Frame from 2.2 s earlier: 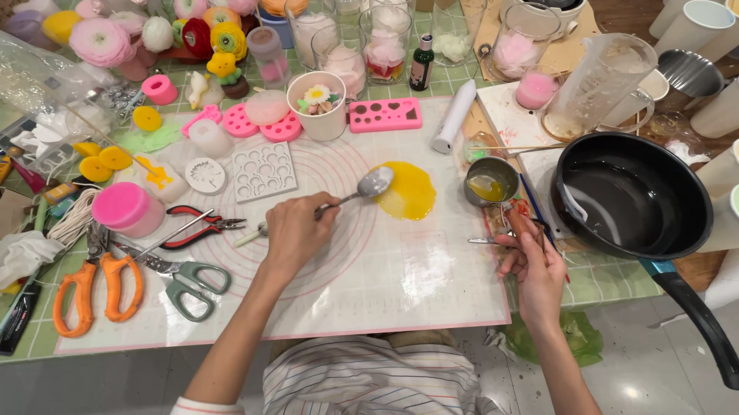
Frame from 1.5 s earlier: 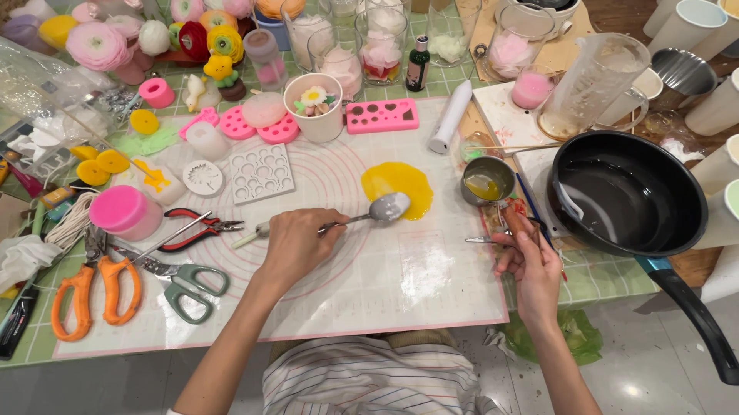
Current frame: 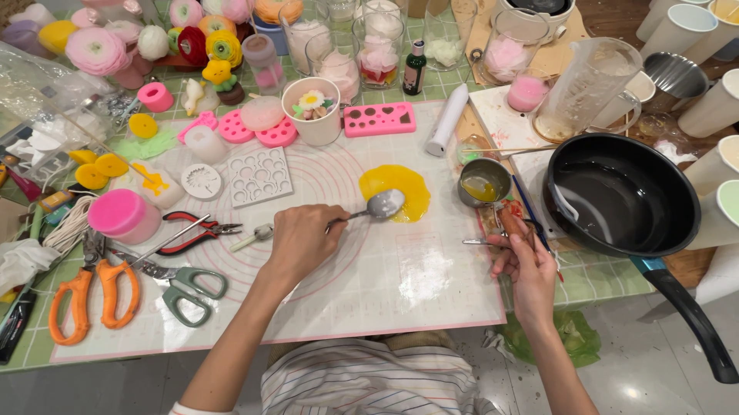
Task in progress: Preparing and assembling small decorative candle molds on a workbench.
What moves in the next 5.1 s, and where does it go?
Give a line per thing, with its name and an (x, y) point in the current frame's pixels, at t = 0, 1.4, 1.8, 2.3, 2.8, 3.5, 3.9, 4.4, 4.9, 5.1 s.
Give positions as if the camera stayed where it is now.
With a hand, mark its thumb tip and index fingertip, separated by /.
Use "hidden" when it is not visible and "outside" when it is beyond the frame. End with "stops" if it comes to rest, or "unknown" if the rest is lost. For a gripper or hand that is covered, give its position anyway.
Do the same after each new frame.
metal spoon: (360, 213) (335, 211) (345, 185) (338, 212) (335, 221) (336, 209) (345, 204) (387, 171) (407, 165) (405, 161)
small metal ladle with wooden handle: (491, 197) (490, 197) (491, 197) (490, 196) (491, 197) (491, 197) (489, 197) (491, 194) (488, 194) (474, 194)
left hand: (341, 225)/(345, 216) (316, 224)/(318, 215) (330, 194)/(331, 187) (320, 223)/(322, 215) (319, 233)/(321, 225) (313, 226)/(318, 218) (323, 222)/(323, 215) (367, 185)/(377, 193) (384, 182)/(394, 193) (383, 179)/(393, 190)
right hand: (517, 236)/(510, 214) (516, 237)/(508, 216) (516, 238)/(508, 217) (515, 237)/(509, 217) (515, 239)/(509, 217) (517, 238)/(509, 219) (519, 237)/(509, 218) (514, 235)/(512, 218) (498, 247)/(496, 254) (501, 244)/(498, 256)

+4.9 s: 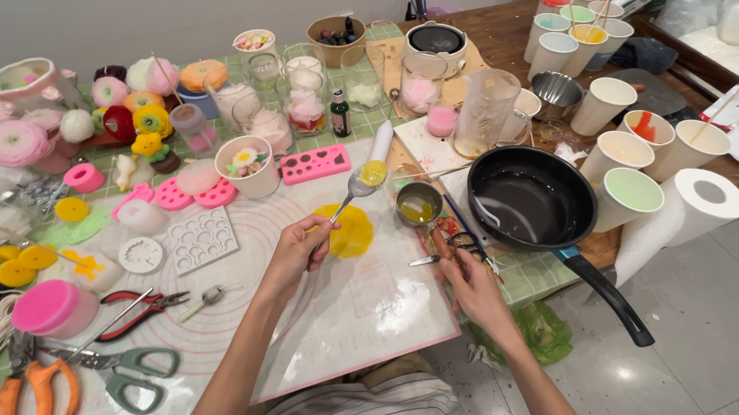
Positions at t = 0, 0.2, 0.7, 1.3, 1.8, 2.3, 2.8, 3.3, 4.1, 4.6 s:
metal spoon: (345, 203) (343, 200) (332, 191) (341, 194) (349, 193) (385, 196) (403, 181) (403, 159) (424, 168) (418, 173)
small metal ladle with wooden handle: (425, 216) (411, 218) (416, 159) (416, 160) (419, 164) (419, 159) (414, 158) (418, 158) (432, 157) (428, 157)
left hand: (327, 223)/(339, 230) (325, 220)/(337, 228) (319, 211)/(332, 215) (330, 212)/(342, 216) (337, 211)/(349, 214) (374, 215)/(383, 218) (393, 199)/(398, 201) (394, 188)/(392, 172) (428, 177)/(422, 168) (409, 200)/(408, 184)
right hand: (443, 262)/(444, 269) (444, 259)/(444, 271) (425, 186)/(419, 200) (417, 184)/(418, 187) (410, 207)/(420, 206) (419, 215)/(431, 202) (425, 230)/(433, 207) (420, 223)/(426, 203) stops

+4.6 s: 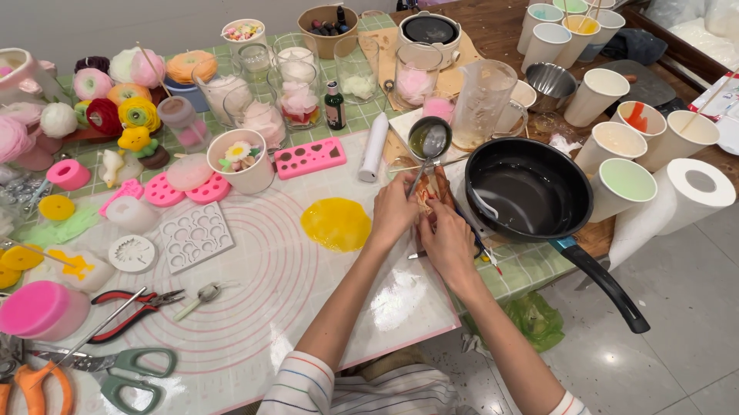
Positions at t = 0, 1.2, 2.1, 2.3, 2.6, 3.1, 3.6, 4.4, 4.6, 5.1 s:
metal spoon: (421, 168) (417, 180) (417, 176) (415, 173) (402, 171) (399, 202) (408, 200) (406, 207) stops
left hand: (412, 197)/(412, 180) (400, 190)/(401, 185) (412, 206)/(405, 201) (408, 197)/(400, 189) (384, 195)/(386, 193) (376, 219)/(381, 221) (394, 220)/(393, 218) (367, 206)/(368, 198) (301, 211)/(307, 200) (157, 236)/(156, 226)
right hand: (423, 217)/(429, 201) (426, 216)/(431, 201) (445, 206)/(449, 200) (447, 207)/(450, 198) (444, 204)/(459, 177) (446, 202)/(462, 174) (450, 204)/(464, 173) (402, 220)/(393, 213) (392, 220)/(381, 212) (349, 239)/(342, 247)

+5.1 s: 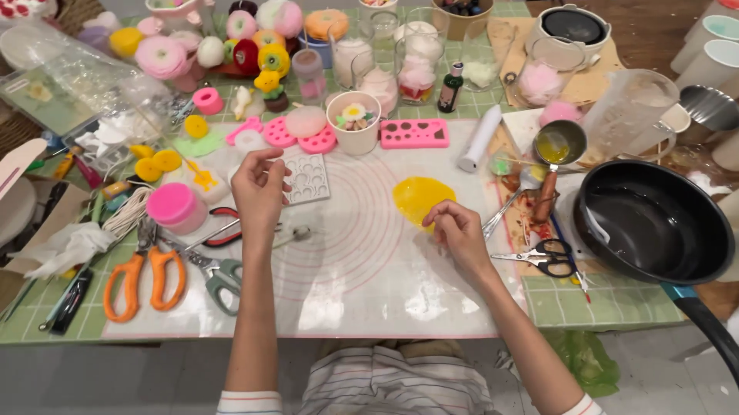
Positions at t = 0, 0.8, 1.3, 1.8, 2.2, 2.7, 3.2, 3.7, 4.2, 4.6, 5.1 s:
small wax flower bud on a stem: (298, 234) (315, 217) (442, 205) (447, 221) (443, 229) (518, 193) (464, 248) (463, 273) stops
clear glass with white wax petals: (482, 60) (482, 60) (482, 60) (482, 60) (495, 32) (456, 101) (346, 233) stops
left hand: (280, 162)/(281, 154) (323, 227)/(322, 201) (444, 219)/(439, 187) (472, 47)/(479, 24) (488, 47)/(485, 46) (446, 106)/(429, 101) (359, 260)/(348, 262) (360, 232)/(368, 226) (346, 230)/(353, 222) (342, 227)/(350, 225) (373, 216)/(374, 211)
right hand: (439, 218)/(430, 223) (417, 231)/(409, 229) (431, 230)/(438, 198) (438, 237)/(445, 211) (438, 245)/(445, 219) (502, 208)/(515, 187) (462, 260)/(462, 242) (458, 283)/(460, 270) (458, 279)/(457, 268) (458, 278)/(457, 267) (463, 278)/(464, 255)

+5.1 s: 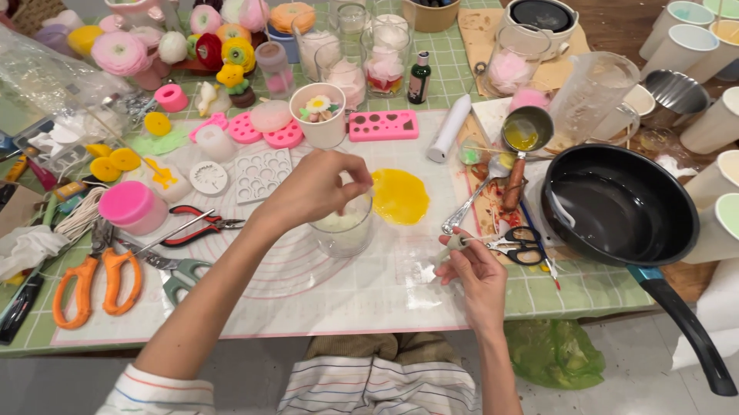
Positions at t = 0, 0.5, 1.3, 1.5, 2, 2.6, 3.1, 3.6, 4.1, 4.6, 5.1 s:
small wax flower bud on a stem: (457, 242) (473, 237) (467, 242) (467, 238) (470, 233) (473, 232) (475, 232) (475, 234) (471, 242) stops
thin white wax petal: hidden (441, 194) (514, 185) (531, 183) (570, 179) (572, 166) (575, 155) (461, 201) (471, 223) (464, 231) (460, 238)
left hand: (360, 193)/(361, 188) (438, 196)/(449, 188) (315, 197)/(333, 171) (344, 186)/(354, 176) (566, 168)/(581, 160) (586, 186)/(592, 189) (566, 151)/(575, 139) (458, 197)/(459, 187) (461, 223)/(472, 209) (462, 233)/(473, 217) (451, 237)/(461, 221)
right hand: (455, 252)/(455, 230) (475, 247)/(468, 224) (463, 252)/(462, 241) (465, 249)/(461, 235) (469, 246)/(464, 233) (462, 247)/(464, 238) (467, 243)/(467, 224) (468, 245)/(472, 222) (459, 251)/(473, 229) (456, 251)/(467, 226) (454, 254)/(459, 233)

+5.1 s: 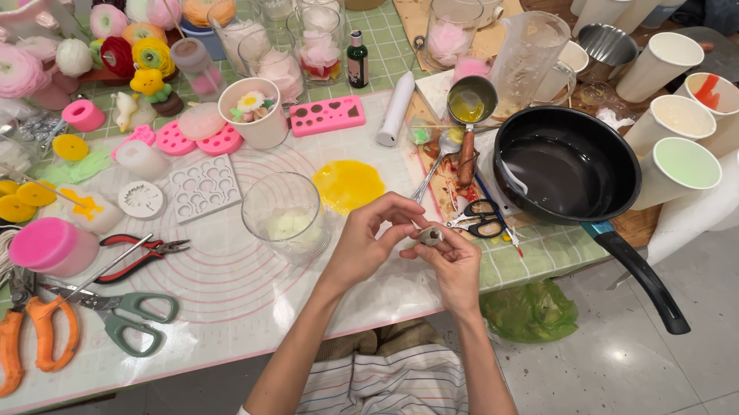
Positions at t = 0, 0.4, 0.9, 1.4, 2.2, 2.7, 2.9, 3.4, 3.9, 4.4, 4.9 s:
small wax flower bud on a stem: (431, 236) (426, 239) (423, 242) (411, 245) (406, 251) (404, 254) (403, 254) (402, 257) (409, 219) (387, 183) (388, 183)
thin white wax petal: (421, 231) (419, 237) (416, 240) (406, 244) (401, 253) (399, 256) (398, 257) (398, 259) hidden hidden hidden
left hand: (412, 231)/(420, 213) (411, 240)/(426, 224) (414, 242)/(423, 232) (409, 262)/(415, 236) (404, 265)/(398, 239) (404, 267)/(397, 242) (403, 269)/(396, 243) (404, 270)/(396, 246) (296, 200)/(300, 189) (309, 228)/(316, 228) (304, 205)/(304, 201)
right hand: (419, 246)/(421, 223) (414, 249)/(413, 231) (410, 252)/(411, 225) (403, 254)/(408, 227) (407, 255)/(413, 230) (408, 256)/(412, 232) (408, 259)/(412, 233) (407, 259)/(410, 234) (396, 228)/(397, 211) (380, 195)/(378, 172) (384, 194)/(382, 169)

